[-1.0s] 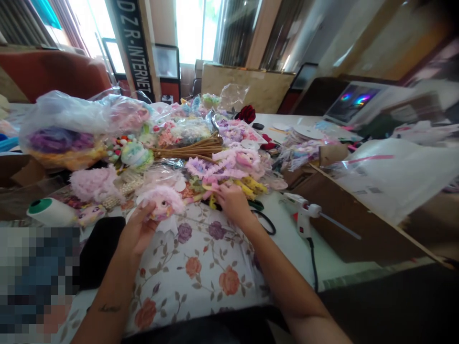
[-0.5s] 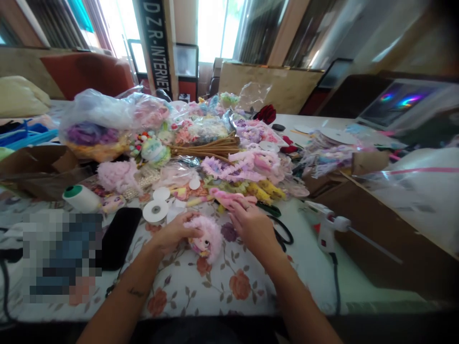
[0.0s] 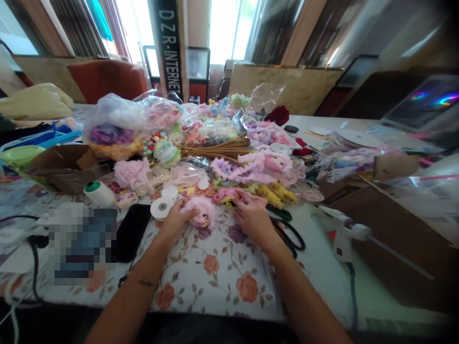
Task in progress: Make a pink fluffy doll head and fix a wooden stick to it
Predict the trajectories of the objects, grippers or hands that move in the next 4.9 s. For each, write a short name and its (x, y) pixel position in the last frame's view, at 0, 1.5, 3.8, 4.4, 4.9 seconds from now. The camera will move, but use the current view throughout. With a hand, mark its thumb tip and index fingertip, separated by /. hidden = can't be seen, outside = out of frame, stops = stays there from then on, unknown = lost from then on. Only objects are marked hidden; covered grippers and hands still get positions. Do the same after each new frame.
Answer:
small bunch of wooden sticks: hidden (219, 148) (191, 151) (199, 180) (194, 182)
pale pink ruffled plush piece: (271, 167) (271, 167) (271, 167) (281, 170) (286, 171)
left hand: (199, 208)/(194, 199) (208, 208)/(213, 201) (177, 168)/(186, 172) (206, 199)/(202, 197) (201, 199)/(198, 197)
right hand: (235, 210)/(233, 198) (208, 156)/(209, 149) (179, 170)/(175, 173) unknown

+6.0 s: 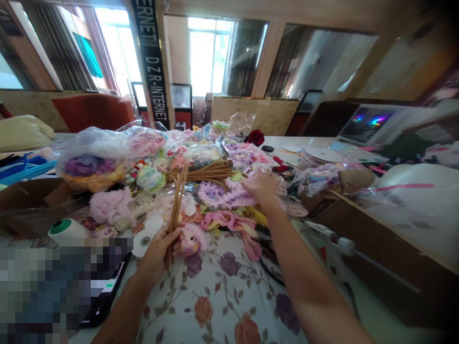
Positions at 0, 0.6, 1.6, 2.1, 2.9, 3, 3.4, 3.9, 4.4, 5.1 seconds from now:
small bunch of wooden sticks: (176, 212) (196, 218) (227, 196) (226, 204) stops
single wooden stick: hidden (192, 195) (166, 200) (251, 249) (237, 263) (237, 265) (244, 272) (239, 251) (237, 264) (239, 265)
left hand: (183, 228)/(183, 226) (195, 236)/(201, 246) (178, 226)/(177, 229) (202, 249)/(203, 254) (189, 250)/(187, 223) (190, 246)/(186, 222) (187, 238)/(184, 228) (202, 256)/(204, 254) (200, 254)/(204, 245) (201, 250)/(204, 249)
right hand: (245, 181)/(257, 171) (195, 228)/(189, 233) (217, 197)/(219, 195) (208, 256)/(199, 249) (220, 270)/(225, 266) (222, 274)/(226, 270) (239, 281)/(241, 287) (220, 247)/(225, 261) (216, 258)/(218, 271) (210, 256)/(209, 258)

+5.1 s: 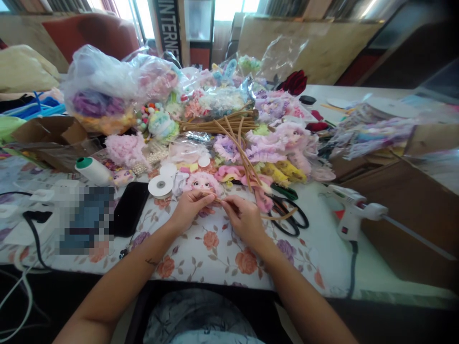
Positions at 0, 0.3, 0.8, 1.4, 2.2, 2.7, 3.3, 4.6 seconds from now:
single wooden stick: (251, 212) (249, 212) (251, 215) (255, 215) (252, 216) (253, 217) (253, 217) (272, 209)
left hand: (215, 195)/(217, 196) (216, 196)/(219, 197) (218, 198)/(222, 199) (219, 200)/(224, 201) (221, 201)/(225, 202) (220, 201)/(225, 203) (221, 202)/(225, 203) (223, 213)/(226, 194)
right hand: (223, 202)/(221, 204) (224, 202)/(223, 205) (227, 204)/(225, 204) (225, 206)/(223, 205) (225, 205)/(223, 207) (225, 206)/(223, 208) (226, 206)/(224, 209) (228, 192)/(223, 193)

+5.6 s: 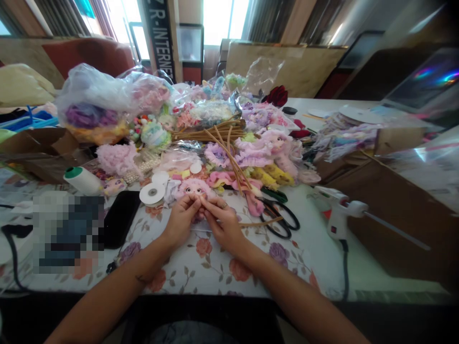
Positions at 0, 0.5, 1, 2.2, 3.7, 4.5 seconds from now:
single wooden stick: (244, 225) (240, 220) (243, 213) (240, 211) (232, 215) (227, 213)
left hand: (205, 199)/(201, 204) (201, 195)/(197, 198) (203, 199)/(204, 201) (207, 208)/(206, 211) (205, 203)/(201, 204) (204, 203)/(202, 202)
right hand: (208, 210)/(196, 199) (210, 207)/(206, 204) (215, 209)/(204, 209) (216, 208)/(208, 207) (205, 213)/(196, 199) (210, 209)/(204, 205)

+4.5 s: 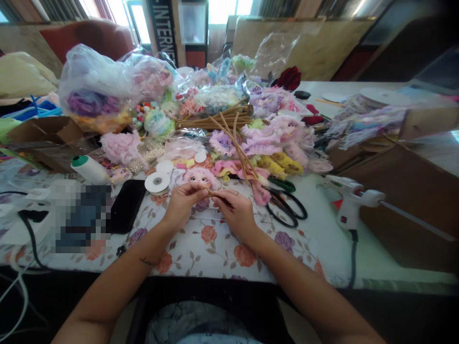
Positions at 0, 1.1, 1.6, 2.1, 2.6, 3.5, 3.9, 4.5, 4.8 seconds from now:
single wooden stick: (233, 202) (240, 203) (243, 201) (241, 201) (241, 201) (242, 201) stops
left hand: (209, 191)/(207, 190) (210, 194)/(213, 196) (209, 194)/(210, 195) (209, 198)/(208, 198) (209, 200)/(210, 201) (209, 203)/(207, 202) (210, 204)/(207, 202) (217, 203)/(214, 201) (216, 203)/(213, 200)
right hand: (215, 197)/(209, 193) (220, 201)/(207, 201) (216, 197)/(213, 198) (217, 198)/(214, 197) (216, 198)/(215, 200) (216, 198)/(214, 200) (217, 198)/(214, 201) (219, 198)/(215, 201) (219, 198)/(213, 198)

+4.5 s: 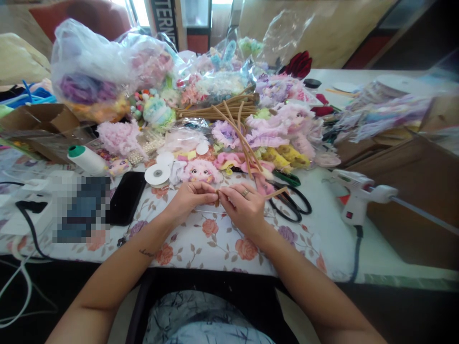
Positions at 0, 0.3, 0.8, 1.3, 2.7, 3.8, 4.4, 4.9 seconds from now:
single wooden stick: (251, 199) (249, 198) (239, 194) (229, 192) (222, 189) stops
left hand: (219, 196)/(216, 195) (219, 196)/(216, 194) (216, 190)/(212, 187) (213, 187)/(206, 184) (208, 184)/(207, 185) (217, 190)/(214, 190) (217, 195)/(222, 194) (216, 193)/(220, 194)
right hand: (222, 191)/(218, 194) (222, 192)/(216, 191) (221, 193)/(211, 184) (217, 194)/(205, 181) (220, 190)/(214, 188) (218, 193)/(215, 195) (219, 194)/(217, 199) (219, 193)/(219, 200)

